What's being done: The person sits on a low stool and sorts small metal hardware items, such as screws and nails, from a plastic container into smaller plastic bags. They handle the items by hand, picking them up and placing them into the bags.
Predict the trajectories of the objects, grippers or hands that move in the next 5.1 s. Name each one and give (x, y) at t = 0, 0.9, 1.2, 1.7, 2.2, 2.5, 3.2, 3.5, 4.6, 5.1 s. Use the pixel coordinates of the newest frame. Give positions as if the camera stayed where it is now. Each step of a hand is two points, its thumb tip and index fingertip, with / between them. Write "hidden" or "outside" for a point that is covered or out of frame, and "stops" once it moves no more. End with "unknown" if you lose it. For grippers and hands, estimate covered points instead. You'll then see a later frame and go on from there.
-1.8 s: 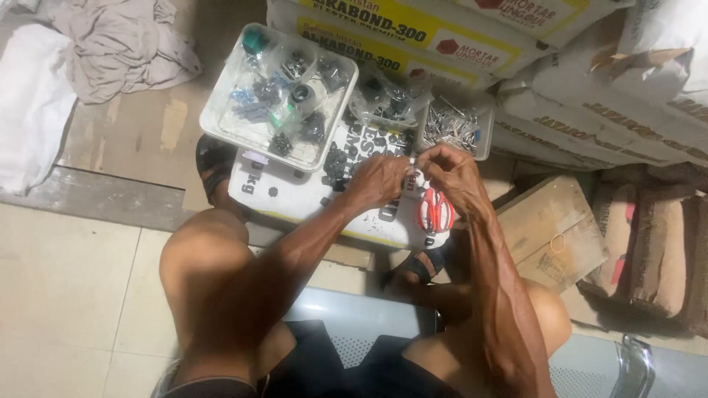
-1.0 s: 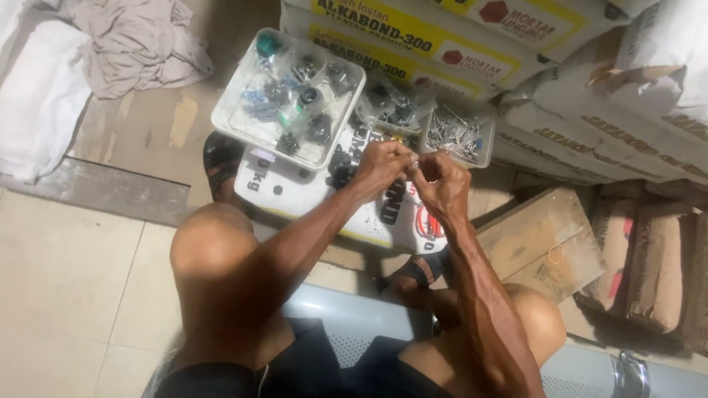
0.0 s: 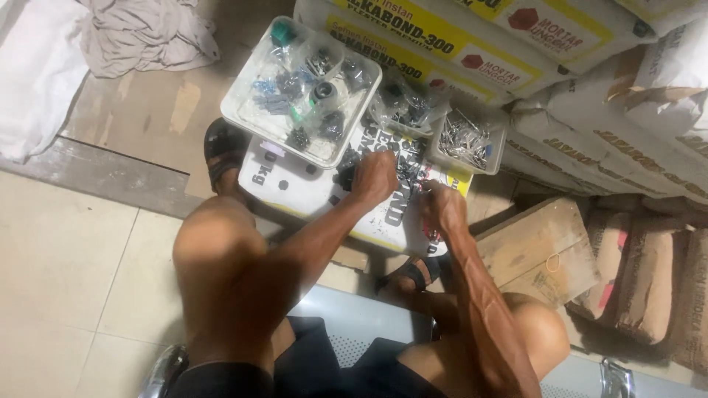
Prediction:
small metal screw: (425, 186) (435, 169) (424, 177) (428, 175) (438, 188) (435, 186) (432, 168) (419, 174) (430, 177) (431, 177)
left hand: (392, 174)/(391, 172) (421, 177)/(422, 183) (413, 181)/(409, 186) (422, 169)/(421, 175) (383, 170)/(384, 167) (384, 167)/(384, 168) (419, 177)/(417, 183) (414, 182)/(403, 188) (390, 166)/(391, 174) (390, 165)/(392, 171)
right hand: (425, 207)/(422, 192) (444, 172)/(440, 166) (427, 183)/(425, 177) (424, 184)/(428, 172) (436, 197)/(436, 192) (436, 193)/(435, 181) (440, 172)/(437, 164) (423, 184)/(419, 175) (430, 189)/(430, 180) (446, 191)/(443, 193)

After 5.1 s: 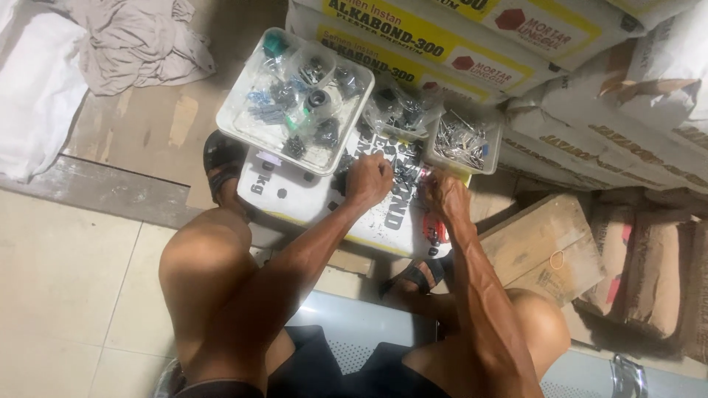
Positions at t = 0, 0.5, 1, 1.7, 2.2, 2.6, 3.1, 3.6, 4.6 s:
small metal screw: (428, 179) (427, 176) (417, 169) (409, 169) (413, 172) (420, 186) (418, 181) (416, 177) (411, 179)
left hand: (386, 169)/(387, 175) (394, 171)/(397, 172) (396, 176)/(400, 182) (394, 174)/(396, 181) (407, 169)/(401, 166) (384, 170)/(384, 163) (381, 175)/(377, 175) (399, 178)/(396, 178) (399, 181)/(397, 187)
right hand: (443, 192)/(440, 195) (420, 192)/(423, 182) (421, 174)/(421, 168) (417, 176)/(416, 164) (408, 177)/(412, 169) (416, 194)/(424, 186) (420, 188)/(422, 184) (410, 182)/(414, 176) (414, 188)/(413, 180)

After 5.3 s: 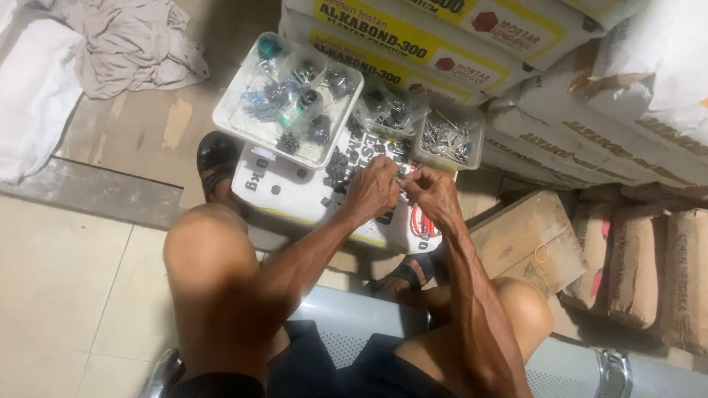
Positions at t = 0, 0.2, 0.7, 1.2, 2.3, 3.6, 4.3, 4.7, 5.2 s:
small metal screw: (402, 180) (397, 184) hidden hidden (400, 163) (394, 160) (404, 172) (407, 170) (404, 167)
left hand: (394, 181)/(393, 180) (386, 179)/(389, 169) (363, 173)/(362, 172) (378, 173)/(374, 175) (393, 162)/(384, 158) (389, 165)/(397, 160) (393, 178)/(392, 182) (402, 169)/(399, 173) (360, 165)/(357, 167)
right hand: (404, 184)/(404, 181) (400, 190)/(399, 187) (419, 195)/(416, 189) (398, 184)/(401, 176) (404, 172)/(403, 161) (398, 164)/(397, 163) (406, 176)/(402, 169) (406, 177)/(408, 167) (424, 188)/(428, 188)

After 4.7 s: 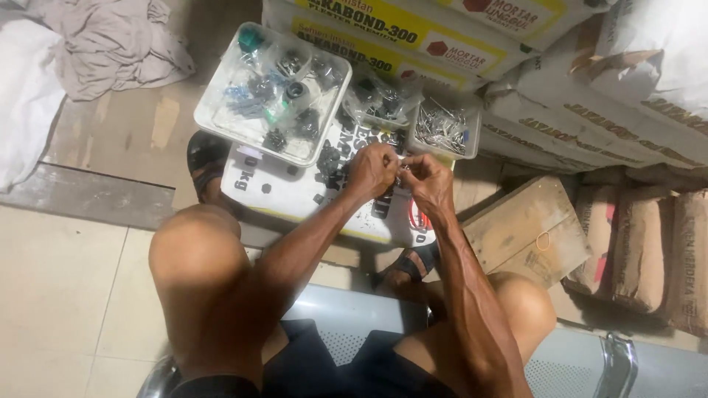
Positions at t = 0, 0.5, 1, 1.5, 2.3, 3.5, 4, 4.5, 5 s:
small metal screw: (402, 165) (399, 161) (396, 157) (405, 164) (392, 173) hidden hidden hidden (424, 149)
left hand: (396, 163)/(394, 168) (354, 161)/(351, 162) (363, 158)/(359, 160) (388, 163)/(388, 167) (385, 178)/(382, 180) (366, 159)/(366, 157) (355, 158)/(359, 163) (385, 157)/(381, 162) (407, 158)/(408, 161)
right hand: (400, 173)/(402, 163) (420, 182)/(424, 182) (394, 166)/(393, 158) (410, 162)/(407, 155) (394, 177)/(391, 174) (411, 184)/(414, 178) (398, 158)/(400, 155) (385, 151)/(392, 158) (436, 149)/(432, 140)

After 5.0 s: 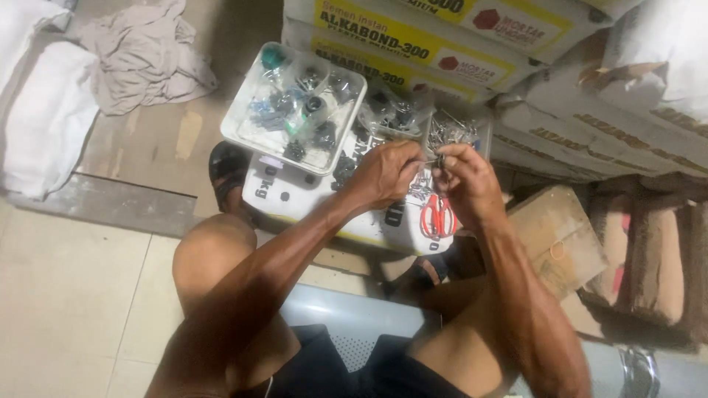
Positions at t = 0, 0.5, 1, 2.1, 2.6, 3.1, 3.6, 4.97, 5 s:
small metal screw: (434, 158) (414, 161) (409, 175) hidden (421, 163) (410, 168) (408, 159) hidden hidden
left hand: (418, 167)/(418, 170) (403, 170)/(402, 176) (401, 171)/(396, 174) (382, 157)/(381, 162) (397, 173)/(398, 176) (395, 173)/(397, 180) (412, 160)/(403, 157) (372, 173)/(366, 172) (373, 174)/(367, 172)
right hand: (446, 159)/(441, 150) (418, 167)/(417, 162) (411, 185)/(415, 183) (389, 183)/(391, 182) (429, 164)/(424, 159) (413, 177)/(409, 167) (406, 163)/(410, 155) (389, 180)/(389, 175) (389, 180)/(389, 177)

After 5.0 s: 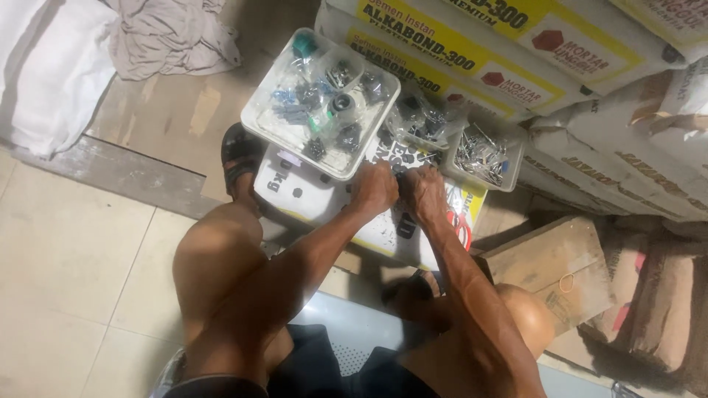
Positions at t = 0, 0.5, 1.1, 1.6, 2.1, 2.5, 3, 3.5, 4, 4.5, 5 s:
small metal screw: hidden (440, 166) (428, 168) (435, 170) (432, 174) hidden hidden hidden hidden (431, 177) (422, 175)
left hand: (392, 179)/(386, 176) (421, 177)/(419, 183) (411, 178)/(403, 189) (429, 174)/(423, 166) (423, 182)/(423, 182) (393, 185)/(393, 180) (390, 177)/(387, 180) (394, 187)/(390, 192) (392, 191)/(392, 187) (412, 173)/(412, 168) (414, 172)/(414, 167)
right hand: (407, 186)/(407, 182) (442, 171)/(441, 166) (436, 174)/(432, 168) (433, 176)/(437, 169) (427, 180)/(428, 173) (447, 202)/(448, 199) (422, 176)/(422, 157) (422, 181)/(421, 170) (413, 180)/(417, 177) (436, 189)/(433, 177) (429, 178)/(422, 174)

